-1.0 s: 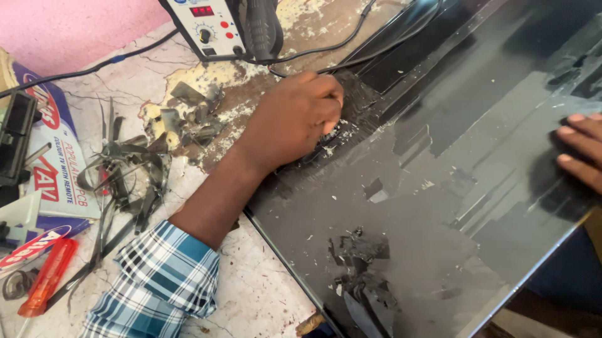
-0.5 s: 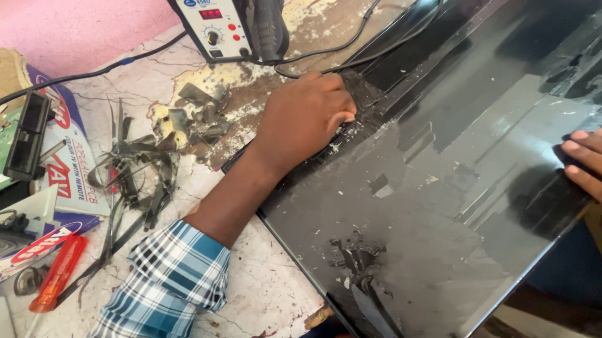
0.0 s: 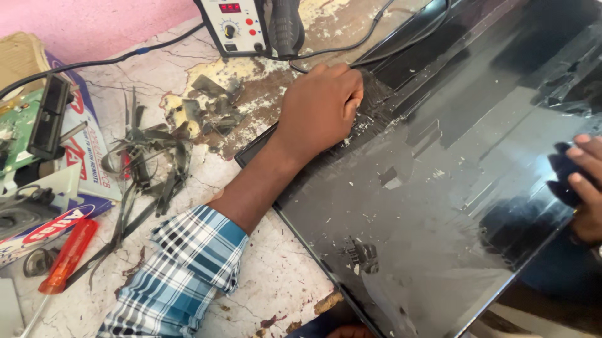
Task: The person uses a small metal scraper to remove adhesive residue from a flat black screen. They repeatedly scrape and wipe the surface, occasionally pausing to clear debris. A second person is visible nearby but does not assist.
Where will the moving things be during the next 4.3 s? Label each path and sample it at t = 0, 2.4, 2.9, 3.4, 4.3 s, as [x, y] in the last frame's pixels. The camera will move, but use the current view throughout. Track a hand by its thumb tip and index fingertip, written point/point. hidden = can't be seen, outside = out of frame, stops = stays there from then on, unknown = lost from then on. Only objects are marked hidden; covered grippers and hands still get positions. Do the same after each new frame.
left hand: [355, 101]/[352, 99] [328, 118]/[319, 109] [334, 126]/[336, 115] [338, 109]/[326, 108] [315, 112]/[311, 114]

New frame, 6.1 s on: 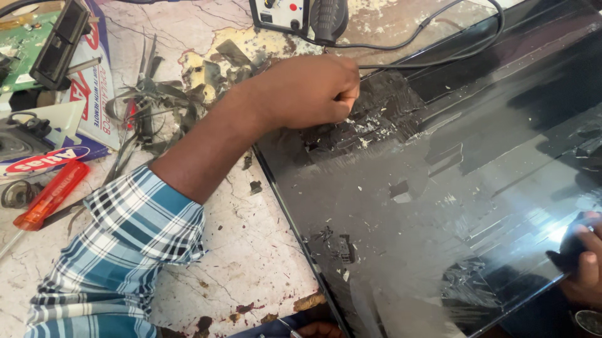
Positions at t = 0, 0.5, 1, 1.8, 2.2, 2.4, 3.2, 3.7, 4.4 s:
left hand: [340, 111]/[333, 108] [342, 107]/[339, 108] [346, 118]/[345, 107] [345, 105]/[343, 112] [338, 109]/[337, 109] [336, 111]/[336, 112] [342, 114]/[346, 120] [334, 117]/[341, 111] [335, 113]/[339, 118]
right hand: [533, 257]/[591, 257] [538, 255]/[586, 254] [544, 254]/[587, 258] [549, 250]/[585, 254] [539, 256]/[589, 251] [540, 257]/[587, 253] [548, 248]/[590, 260] stops

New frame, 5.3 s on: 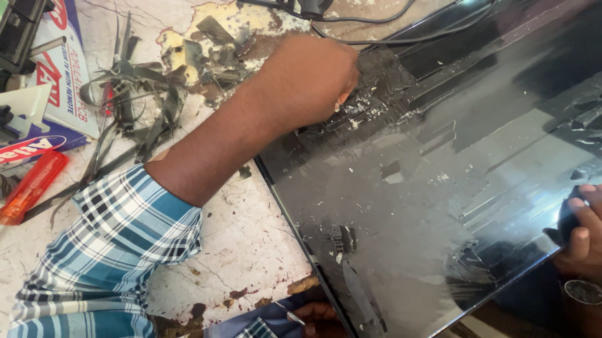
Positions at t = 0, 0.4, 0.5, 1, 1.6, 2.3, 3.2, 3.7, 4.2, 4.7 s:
small metal scraper blade: [292, 315] [292, 317] [292, 317] [292, 317] [292, 317] [293, 318] hidden hidden [404, 140] [366, 112]
left hand: [337, 87]/[333, 91] [337, 89]/[332, 93] [336, 89]/[332, 93] [320, 98]/[319, 90] [326, 88]/[324, 87] [328, 97]/[326, 95] [314, 13]/[315, 21] [382, 114]/[402, 95] [355, 94]/[361, 70] [347, 74]/[346, 69]

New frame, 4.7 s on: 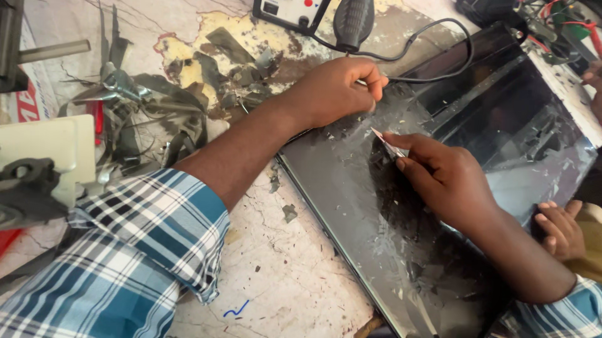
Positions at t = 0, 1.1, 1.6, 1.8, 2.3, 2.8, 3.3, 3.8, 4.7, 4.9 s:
small metal scraper blade: [388, 144] [389, 140] [386, 141] [382, 138] [385, 155] [412, 136] [405, 140] [402, 141] stops
left hand: [368, 106]/[367, 101] [359, 103]/[363, 108] [359, 102]/[363, 108] [361, 101]/[364, 107] [361, 102]/[365, 107] [359, 101]/[363, 107] [357, 101]/[359, 108] [356, 101]/[359, 108] [358, 100]/[359, 106] [356, 104]/[360, 105]
right hand: [404, 165]/[390, 137] [412, 156]/[417, 159] [403, 157]/[408, 154] [398, 154]/[404, 151] [398, 169]/[402, 164] [426, 154]/[431, 154] [421, 157]/[426, 161] [418, 158]/[424, 159] [414, 159]/[420, 158] [413, 159]/[418, 158]

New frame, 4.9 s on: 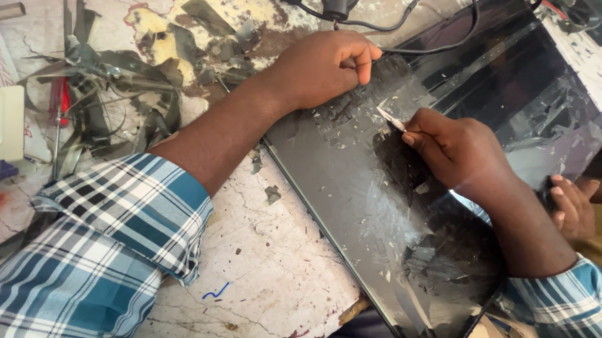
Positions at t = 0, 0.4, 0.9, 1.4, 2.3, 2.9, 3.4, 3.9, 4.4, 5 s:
small metal scraper blade: [392, 119] [381, 121] [381, 119] [376, 118] [363, 119] [471, 152] [580, 176] [595, 184] [562, 239] [346, 233]
left hand: [348, 79]/[352, 79] [319, 86]/[329, 82] [341, 78]/[358, 68] [337, 75]/[347, 74] [339, 78]/[355, 73] [372, 103]/[359, 84] [389, 103]/[381, 101] [390, 84]/[382, 84] [317, 230]/[302, 202] outside
right hand: [407, 137]/[413, 135] [391, 140]/[400, 128] [396, 137]/[404, 132] [394, 133]/[398, 130] [379, 137]/[388, 132] [478, 178]/[478, 172] [578, 202]/[577, 189] [561, 219]/[561, 203] [526, 274]/[535, 242] [353, 248]/[338, 236]

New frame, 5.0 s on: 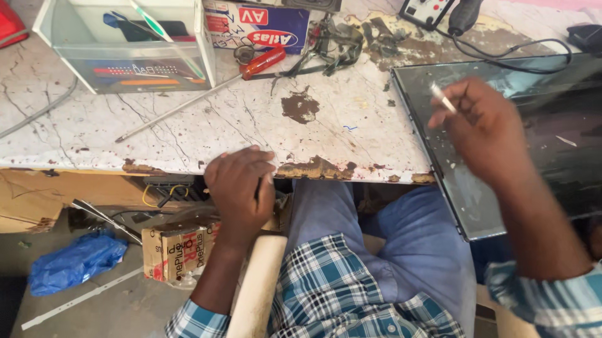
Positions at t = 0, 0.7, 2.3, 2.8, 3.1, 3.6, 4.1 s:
small metal scraper blade: [444, 100] [391, 136] [542, 231] [528, 217] [530, 215] [551, 232] [544, 233]
left hand: [267, 172]/[271, 169] [270, 176]/[268, 173] [272, 161]/[273, 159] [272, 177]/[274, 172] [269, 178]/[271, 173] [255, 178]/[254, 177] [276, 182]/[267, 181]
right hand: [445, 115]/[438, 100] [397, 150]/[379, 131] [548, 252]/[544, 218] [533, 241]/[528, 208] [530, 230]/[522, 206] [554, 257]/[547, 218] [547, 254]/[544, 215]

